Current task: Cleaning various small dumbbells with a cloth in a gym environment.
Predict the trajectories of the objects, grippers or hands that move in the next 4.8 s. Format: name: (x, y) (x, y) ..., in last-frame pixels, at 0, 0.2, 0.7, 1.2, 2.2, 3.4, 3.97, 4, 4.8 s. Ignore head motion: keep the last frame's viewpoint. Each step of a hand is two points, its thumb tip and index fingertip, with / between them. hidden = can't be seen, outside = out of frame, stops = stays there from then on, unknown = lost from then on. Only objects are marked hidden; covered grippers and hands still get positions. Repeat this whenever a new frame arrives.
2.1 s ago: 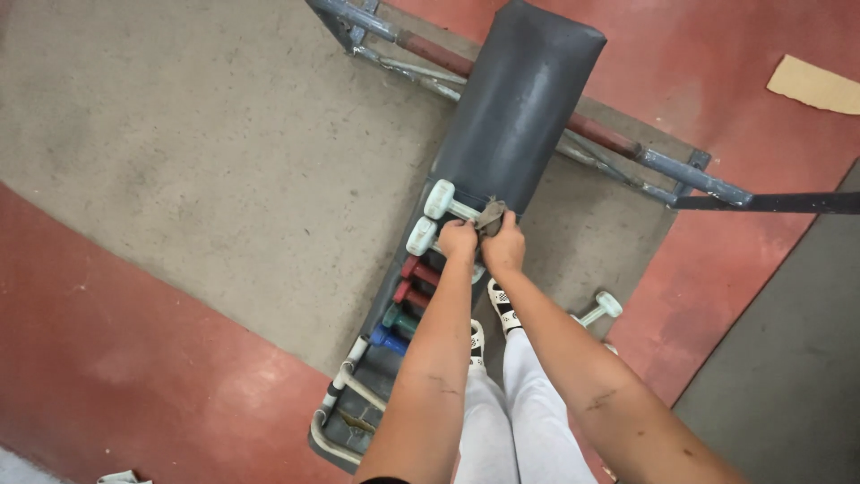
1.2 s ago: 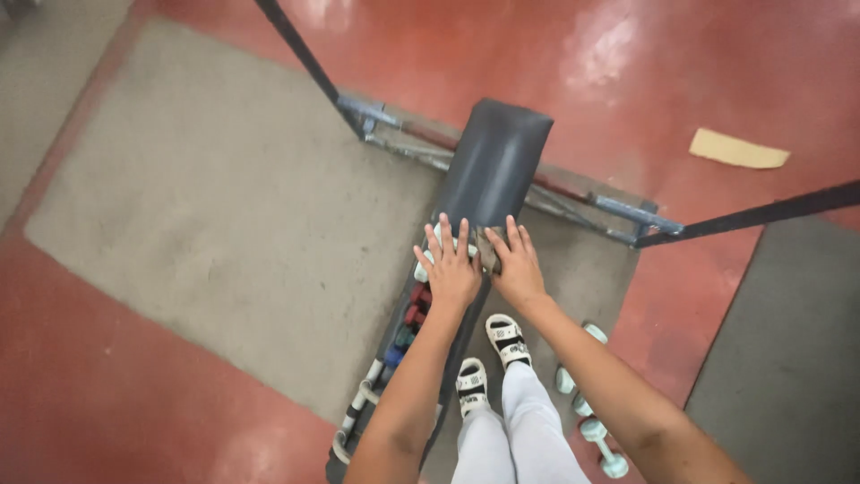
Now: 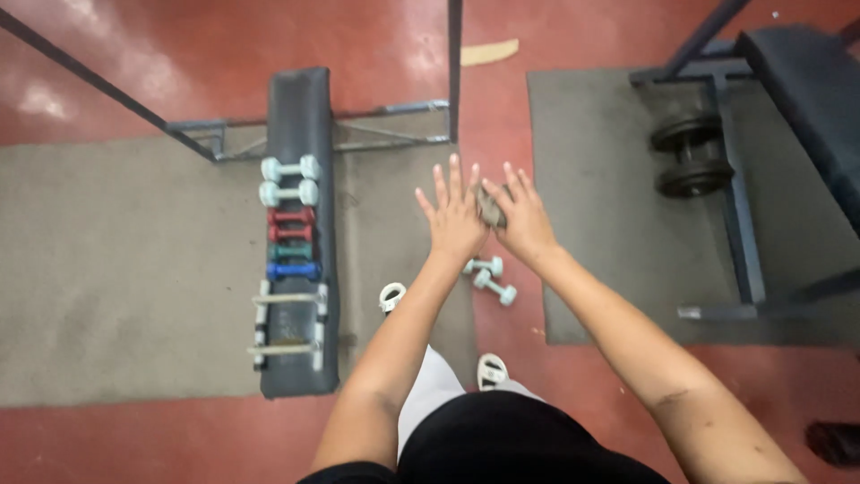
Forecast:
grey-brown cloth: (490, 206) (519, 210) (542, 195) (534, 209) (498, 279) (529, 245) (563, 245) (563, 245) (547, 254)
pale blue dumbbell: (494, 286) (494, 286) (494, 286) (494, 286) (494, 286) (502, 264) (546, 288) (542, 287) (515, 287)
left hand: (482, 209)/(472, 167) (507, 211)/(503, 168) (532, 197)/(528, 153) (522, 207)/(518, 171) (495, 296)/(490, 282) (520, 265)/(509, 259) (577, 250)/(561, 242) (573, 253)/(557, 248) (545, 261)/(531, 258)
right hand: (496, 221)/(484, 183) (524, 224)/(515, 183) (549, 207)/(539, 168) (534, 222)/(530, 184) (503, 286)/(498, 267) (512, 236)/(518, 233) (561, 260)/(566, 237) (560, 257)/(563, 237) (531, 242)/(537, 227)

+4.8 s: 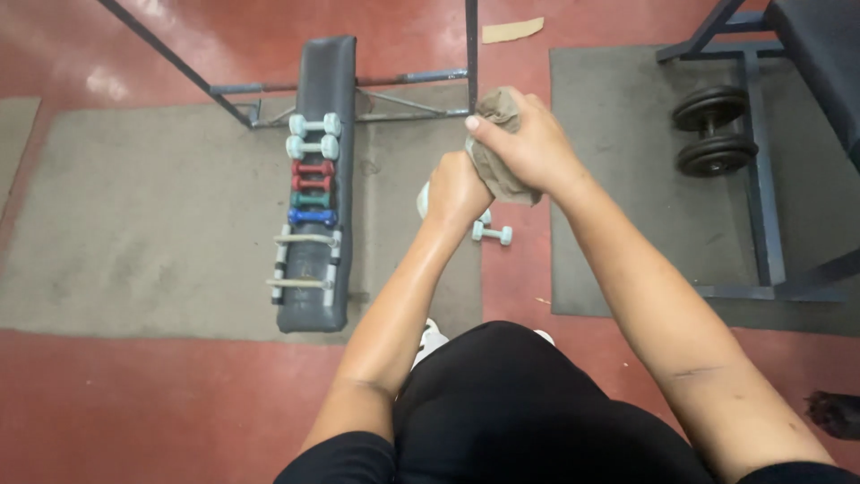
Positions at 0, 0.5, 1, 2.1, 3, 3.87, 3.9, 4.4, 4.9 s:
grey-brown cloth: (497, 145) (471, 123) (466, 98) (483, 168) (459, 159) (390, 169) (384, 167) (356, 136) (351, 148)
pale blue dumbbell: (454, 180) (429, 148) (467, 152) (465, 145) (450, 153) (385, 159) (380, 159) (359, 154) (347, 159)
left hand: (503, 170)/(489, 171) (461, 160)/(450, 150) (481, 169)/(477, 145) (452, 138)/(426, 62) (436, 127)/(432, 67) (357, 130)/(354, 102) (350, 131)/(352, 103) (318, 132)/(346, 127) (349, 163)/(347, 159)
right hand: (474, 120)/(488, 114) (474, 87)/(466, 96) (472, 79)/(446, 89) (464, 160)/(441, 122) (455, 165)/(420, 151) (377, 169)/(361, 154) (374, 168)/(359, 156) (340, 139)/(343, 144) (346, 154)/(352, 151)

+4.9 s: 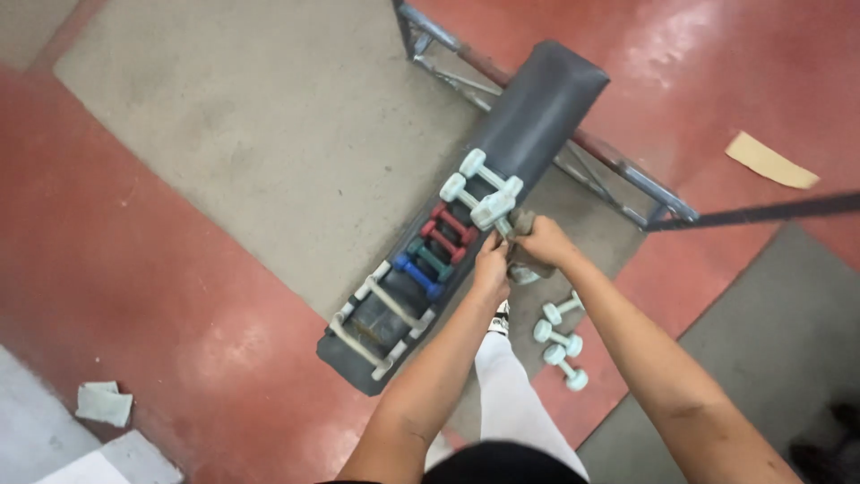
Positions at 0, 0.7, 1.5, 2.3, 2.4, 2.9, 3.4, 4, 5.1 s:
grey-brown cloth: (521, 231) (474, 186) (491, 173) (593, 289) (612, 314) (623, 356) (557, 353) (551, 352) outside
pale blue dumbbell: (507, 229) (459, 145) (496, 182) stops
pale blue dumbbell: (566, 367) (566, 367) (566, 367) (566, 367) (566, 367) (566, 367) (566, 367) (531, 357) outside
left hand: (506, 239)/(506, 223) (471, 199)/(463, 185) (460, 215)/(450, 207) (581, 310)/(590, 265) (600, 336)/(613, 292) (611, 368)/(627, 331) (524, 354)/(530, 345) (528, 366)/(527, 360) outside
right hand: (512, 238)/(519, 230) (472, 187)/(473, 179) (488, 182)/(491, 180) (590, 307)/(607, 265) (606, 333)/(627, 293) (617, 366)/(637, 333) (555, 359)/(566, 339) (546, 362)/(558, 345) outside

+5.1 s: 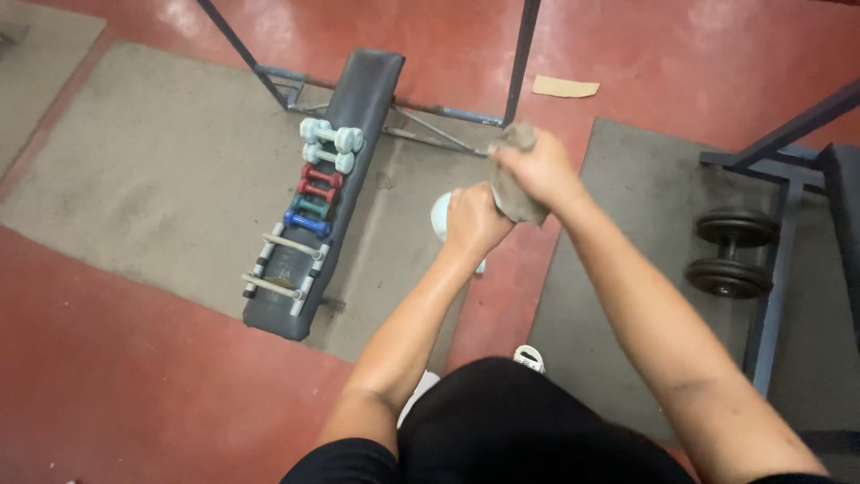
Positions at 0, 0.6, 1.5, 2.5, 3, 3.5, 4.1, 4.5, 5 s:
grey-brown cloth: (515, 177) (503, 160) (534, 160) (532, 187) (567, 187) (603, 149) (575, 229) (557, 219) (527, 185)
pale blue dumbbell: (470, 207) (451, 195) (482, 183) (472, 211) (518, 208) (561, 196) (561, 196) (559, 204) (509, 192)
left hand: (519, 204)/(501, 205) (500, 184)/(483, 184) (508, 196)/(497, 185) (519, 201)/(503, 195) (547, 210)/(535, 178) (578, 213)/(557, 144) (572, 172)/(568, 163) (555, 180)/(529, 144) (541, 152)/(477, 126)
right hand: (496, 152)/(501, 145) (474, 139)/(481, 134) (514, 129)/(506, 129) (504, 160)/(512, 155) (562, 151)/(553, 152) (595, 128)/(586, 143) (551, 226)/(531, 189) (533, 206)/(521, 187) (489, 212)/(492, 173)

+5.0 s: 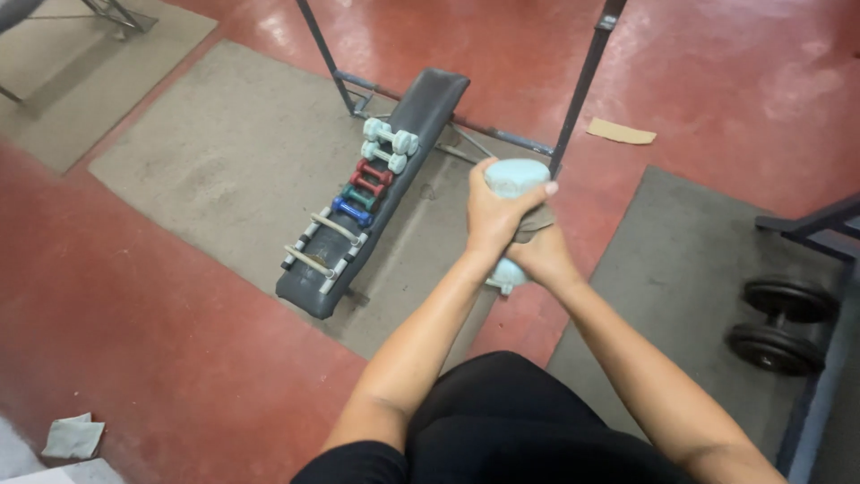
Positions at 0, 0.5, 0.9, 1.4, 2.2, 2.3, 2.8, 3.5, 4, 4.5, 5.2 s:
grey-brown cloth: (535, 222) (549, 233) (549, 246) (548, 263) (537, 258) (540, 249) (540, 205) (538, 211) (552, 204) (543, 234) (485, 222)
pale blue dumbbell: (513, 222) (522, 223) (536, 205) (534, 243) (531, 243) (529, 240) (522, 214) (495, 178) (515, 194) (522, 178) (473, 192)
left hand: (550, 191)/(498, 159) (524, 185)/(543, 148) (588, 199)/(529, 136) (534, 211)/(557, 168) (563, 214)/(529, 175) (549, 205)/(535, 172) (535, 168)/(519, 149) (524, 163)/(514, 154) (527, 168)/(524, 172) (545, 174)/(529, 173) (484, 183)/(483, 197)
right hand: (495, 239)/(505, 205) (526, 257)/(510, 223) (512, 210)/(518, 178) (537, 249)/(517, 228) (514, 244)/(515, 220) (519, 248)/(513, 232) (507, 227)/(508, 203) (514, 211)/(523, 189) (569, 187)/(539, 196) (565, 196)/(524, 183) (494, 204)/(481, 203)

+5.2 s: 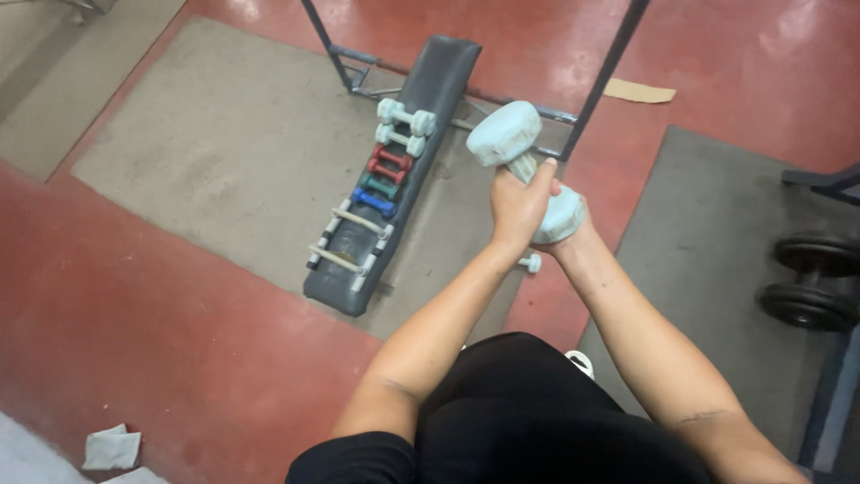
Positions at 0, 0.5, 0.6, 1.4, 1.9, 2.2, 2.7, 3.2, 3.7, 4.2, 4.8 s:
grey-brown cloth: (539, 202) (498, 196) (492, 195) (436, 148) (413, 160) (408, 160) (407, 163) (410, 155) (413, 133) (487, 149) (520, 250)
pale blue dumbbell: (529, 172) (458, 136) (451, 134) (399, 125) (385, 147) (384, 152) (386, 162) (386, 157) (393, 141) (398, 125) (398, 125)
left hand: (550, 162)/(549, 179) (480, 143)/(479, 154) (475, 139)/(471, 147) (399, 114)/(393, 129) (385, 146)/(381, 157) (383, 156)/(381, 166) (387, 167)/(387, 183) (389, 164)/(385, 179) (401, 133)/(395, 149) (469, 131)/(454, 138) (503, 258)/(502, 256)
right hand: (546, 182)/(532, 181) (508, 167)/(484, 159) (503, 165)/(477, 162) (432, 128)/(428, 136) (408, 150)/(408, 155) (401, 150)/(401, 156) (401, 155)/(402, 158) (401, 151)/(403, 155) (416, 111)/(404, 123) (492, 132)/(485, 138) (524, 238)/(518, 244)

